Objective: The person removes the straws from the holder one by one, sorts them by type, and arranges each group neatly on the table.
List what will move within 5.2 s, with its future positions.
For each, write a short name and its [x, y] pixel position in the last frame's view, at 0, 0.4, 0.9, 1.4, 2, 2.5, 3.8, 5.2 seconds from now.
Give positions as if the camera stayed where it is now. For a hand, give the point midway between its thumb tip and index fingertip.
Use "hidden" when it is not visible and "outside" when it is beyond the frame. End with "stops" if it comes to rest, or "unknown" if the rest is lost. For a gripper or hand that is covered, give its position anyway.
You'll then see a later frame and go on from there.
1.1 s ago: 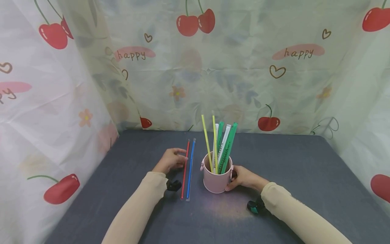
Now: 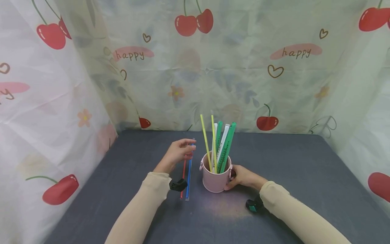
yellow wrapped straw: [207, 146] [207, 146] [207, 146] [207, 146] [207, 147] [207, 146] [205, 143] [189, 130]
left hand: [196, 144] [199, 143] [204, 145] [206, 145] [207, 146] [207, 146] [205, 143] [188, 124]

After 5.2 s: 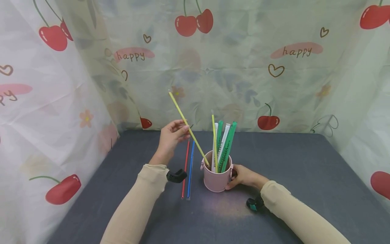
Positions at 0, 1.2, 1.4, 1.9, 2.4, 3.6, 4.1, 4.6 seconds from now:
yellow wrapped straw: [190, 129] [186, 145] [185, 147] [183, 155] [181, 162] [179, 167] stops
left hand: [189, 124] [185, 134] [185, 137] [184, 146] [183, 151] [181, 157] stops

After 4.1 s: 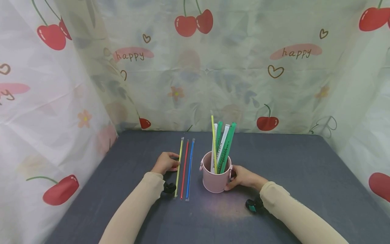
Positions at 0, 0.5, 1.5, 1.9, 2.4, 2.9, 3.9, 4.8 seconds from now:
yellow wrapped straw: [179, 167] [179, 168] [179, 169] [179, 169] [179, 169] [179, 169] [181, 152] [181, 152]
left hand: [181, 158] [181, 159] [181, 159] [181, 159] [181, 159] [181, 159] [179, 155] [192, 143]

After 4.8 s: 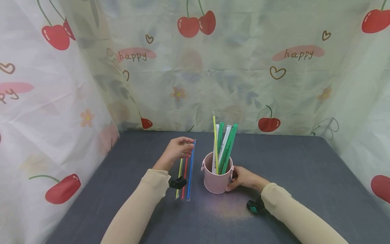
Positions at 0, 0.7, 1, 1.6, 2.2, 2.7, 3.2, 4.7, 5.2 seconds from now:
yellow wrapped straw: [216, 147] [216, 147] [216, 147] [216, 147] [216, 147] [216, 147] [216, 145] [207, 139] [202, 135]
left hand: [194, 143] [210, 143] [212, 144] [214, 145] [215, 146] [215, 146] [215, 147] [207, 137] [201, 130]

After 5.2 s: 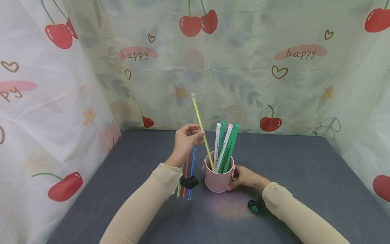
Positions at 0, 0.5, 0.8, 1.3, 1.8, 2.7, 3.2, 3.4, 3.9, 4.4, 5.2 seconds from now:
yellow wrapped straw: [204, 134] [199, 132] [196, 130] [189, 134] [187, 141] [183, 149] [182, 155] [180, 158] [178, 162] [176, 165] [176, 168]
left hand: [203, 129] [197, 126] [193, 123] [187, 125] [185, 131] [183, 139] [182, 144] [181, 146] [180, 149] [178, 153] [178, 157]

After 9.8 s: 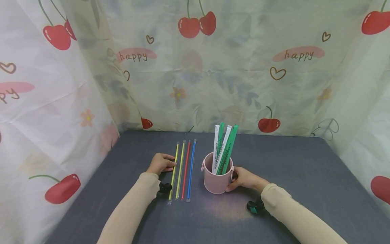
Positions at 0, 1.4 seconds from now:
left hand: [177, 159] [192, 142]

